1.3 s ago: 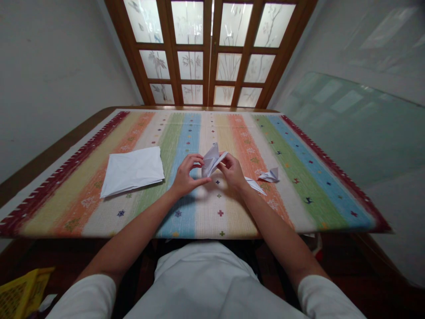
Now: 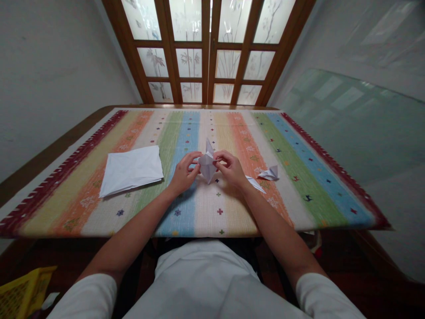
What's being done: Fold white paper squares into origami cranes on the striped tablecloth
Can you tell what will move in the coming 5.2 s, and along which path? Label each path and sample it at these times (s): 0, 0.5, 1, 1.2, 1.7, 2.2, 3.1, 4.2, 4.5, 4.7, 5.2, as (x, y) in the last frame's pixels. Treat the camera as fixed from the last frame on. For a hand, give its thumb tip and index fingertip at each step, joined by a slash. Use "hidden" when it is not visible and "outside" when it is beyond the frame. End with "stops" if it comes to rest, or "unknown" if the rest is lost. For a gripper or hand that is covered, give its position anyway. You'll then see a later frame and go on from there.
white origami crane paper: (208, 165) (207, 172) (209, 171) (210, 174) (211, 185) (208, 184) (207, 181) (204, 171) (205, 174) (208, 173) (204, 167)
left hand: (202, 164)/(204, 156) (199, 162)/(204, 169) (205, 170)/(204, 163) (207, 172)/(207, 163) (209, 174)/(207, 167) (210, 177)/(206, 166) (208, 175)/(205, 167) (200, 164)/(196, 159) (201, 163)/(192, 157) (202, 165)/(199, 164) (208, 174)/(204, 158)
right hand: (211, 162)/(212, 162) (209, 167)/(209, 161) (213, 160)/(211, 159) (213, 161)/(216, 159) (211, 163)/(211, 164) (210, 163)/(210, 164) (212, 167)/(212, 167) (210, 166)/(210, 170) (209, 167)/(208, 165) (209, 163)/(211, 165) (211, 171)/(206, 161)

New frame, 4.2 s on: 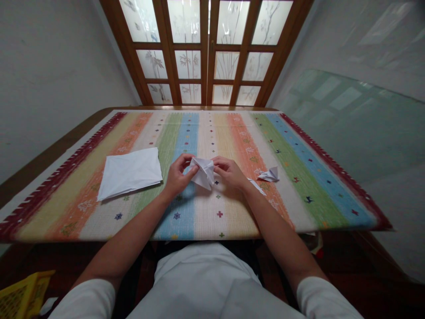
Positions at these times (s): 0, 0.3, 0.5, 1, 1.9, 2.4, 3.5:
white origami crane paper: (203, 173) (204, 176) (208, 175) (203, 169) (210, 164) (208, 171) (209, 166)
left hand: (199, 166)/(195, 161) (201, 164)/(192, 159) (202, 166)/(199, 166) (208, 176)/(203, 159) (207, 178)/(204, 161) (203, 168)/(200, 167) (186, 168)/(184, 160)
right hand: (210, 168)/(209, 172) (208, 168)/(207, 166) (209, 165)/(211, 167) (210, 172)/(205, 163) (223, 152)/(220, 155) (216, 160)/(219, 161) (220, 162)/(224, 143)

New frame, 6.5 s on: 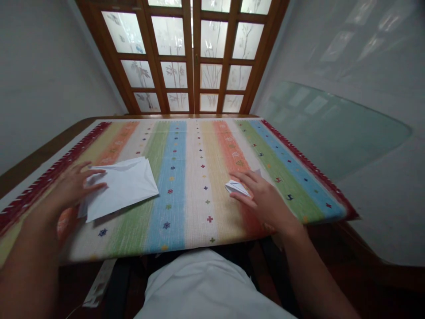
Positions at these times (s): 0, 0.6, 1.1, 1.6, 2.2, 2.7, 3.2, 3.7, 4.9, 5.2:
white origami crane paper: (236, 188) (201, 175) (195, 173) (199, 176) (195, 178) (198, 178) (191, 176) (187, 177) (182, 181) (177, 179)
left hand: (104, 177)/(102, 173) (200, 182)/(197, 174) (193, 174)/(188, 176) (192, 175)/(189, 174) (195, 176)/(195, 178) (198, 185)/(198, 181) (193, 176)/(191, 175) (184, 168)/(182, 170) (187, 171)/(187, 175) (180, 165)/(181, 170)
right hand: (235, 195)/(228, 182) (202, 178)/(201, 174) (199, 180)/(199, 167) (206, 163)/(199, 169) (197, 174)/(201, 172) (199, 170)/(204, 172) (198, 173)/(201, 174) (189, 190)/(193, 186) (200, 177)/(201, 178) (196, 179)/(191, 186)

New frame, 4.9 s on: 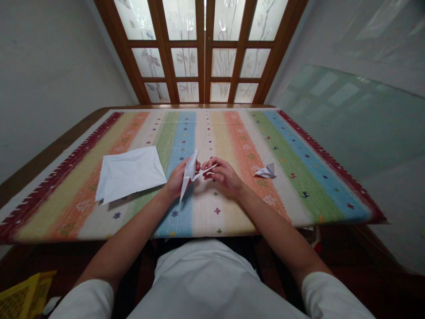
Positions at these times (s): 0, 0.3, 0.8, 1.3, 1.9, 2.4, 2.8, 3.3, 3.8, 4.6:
white origami crane paper: (191, 172) (186, 169) (197, 176) (202, 173) (201, 175) (205, 175) (210, 177) (213, 177) (205, 174) (206, 173)
left hand: (197, 161)/(196, 166) (189, 155)/(190, 161) (201, 164)/(191, 164) (203, 170)/(199, 164) (202, 169)/(197, 173) (202, 170)/(199, 172) (205, 173)/(201, 175) (203, 170)/(203, 179) (200, 166)/(201, 173) (204, 171)/(197, 161)
right hand: (209, 169)/(210, 169) (205, 170)/(200, 177) (199, 170)/(203, 174) (205, 166)/(209, 165) (202, 174)/(209, 175) (206, 168)/(208, 169) (210, 165)/(217, 170) (220, 155)/(219, 169) (209, 168)/(209, 170) (209, 169)/(211, 155)

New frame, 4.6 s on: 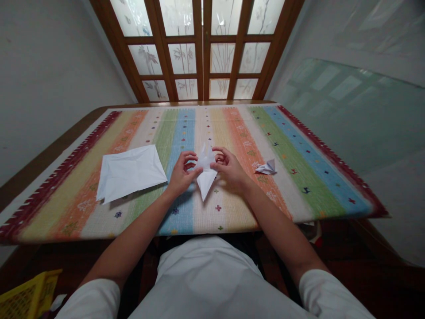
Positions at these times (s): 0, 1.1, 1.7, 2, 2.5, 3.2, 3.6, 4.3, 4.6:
left hand: (204, 169)/(197, 159) (206, 170)/(204, 167) (204, 171)/(203, 169) (200, 171)/(202, 169) (202, 167)/(203, 167) (204, 174)/(205, 163) (207, 174)/(206, 162) (200, 165)/(196, 164) (202, 165)/(198, 166)
right hand: (209, 167)/(211, 152) (207, 168)/(205, 164) (210, 168)/(207, 164) (211, 165)/(208, 162) (208, 175)/(204, 169) (209, 167)/(210, 165) (208, 167)/(209, 167) (208, 170)/(207, 174) (210, 168)/(204, 171)

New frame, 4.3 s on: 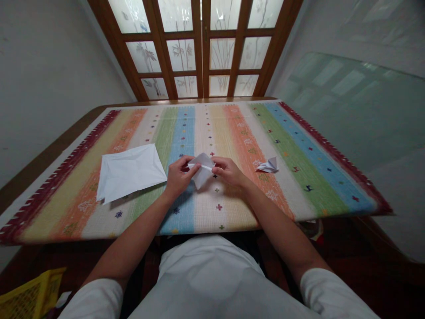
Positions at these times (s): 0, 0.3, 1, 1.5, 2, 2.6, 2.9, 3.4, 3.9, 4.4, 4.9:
white origami crane paper: (202, 169) (202, 171) (210, 167) (193, 165) (197, 163) (201, 161) (200, 164) (202, 165) (205, 171) (203, 171) (178, 159)
left hand: (201, 164)/(196, 162) (202, 164)/(198, 165) (206, 170)/(203, 169) (199, 166)/(194, 160) unknown
right hand: (209, 169)/(208, 172) (210, 167)/(205, 170) (213, 155)/(212, 160) (205, 176)/(201, 154) (204, 169)/(201, 154) (212, 159)/(213, 156) (211, 159)/(206, 152) (216, 167)/(217, 166) (214, 168)/(206, 166) (199, 184)/(201, 161) (252, 156)/(252, 141)

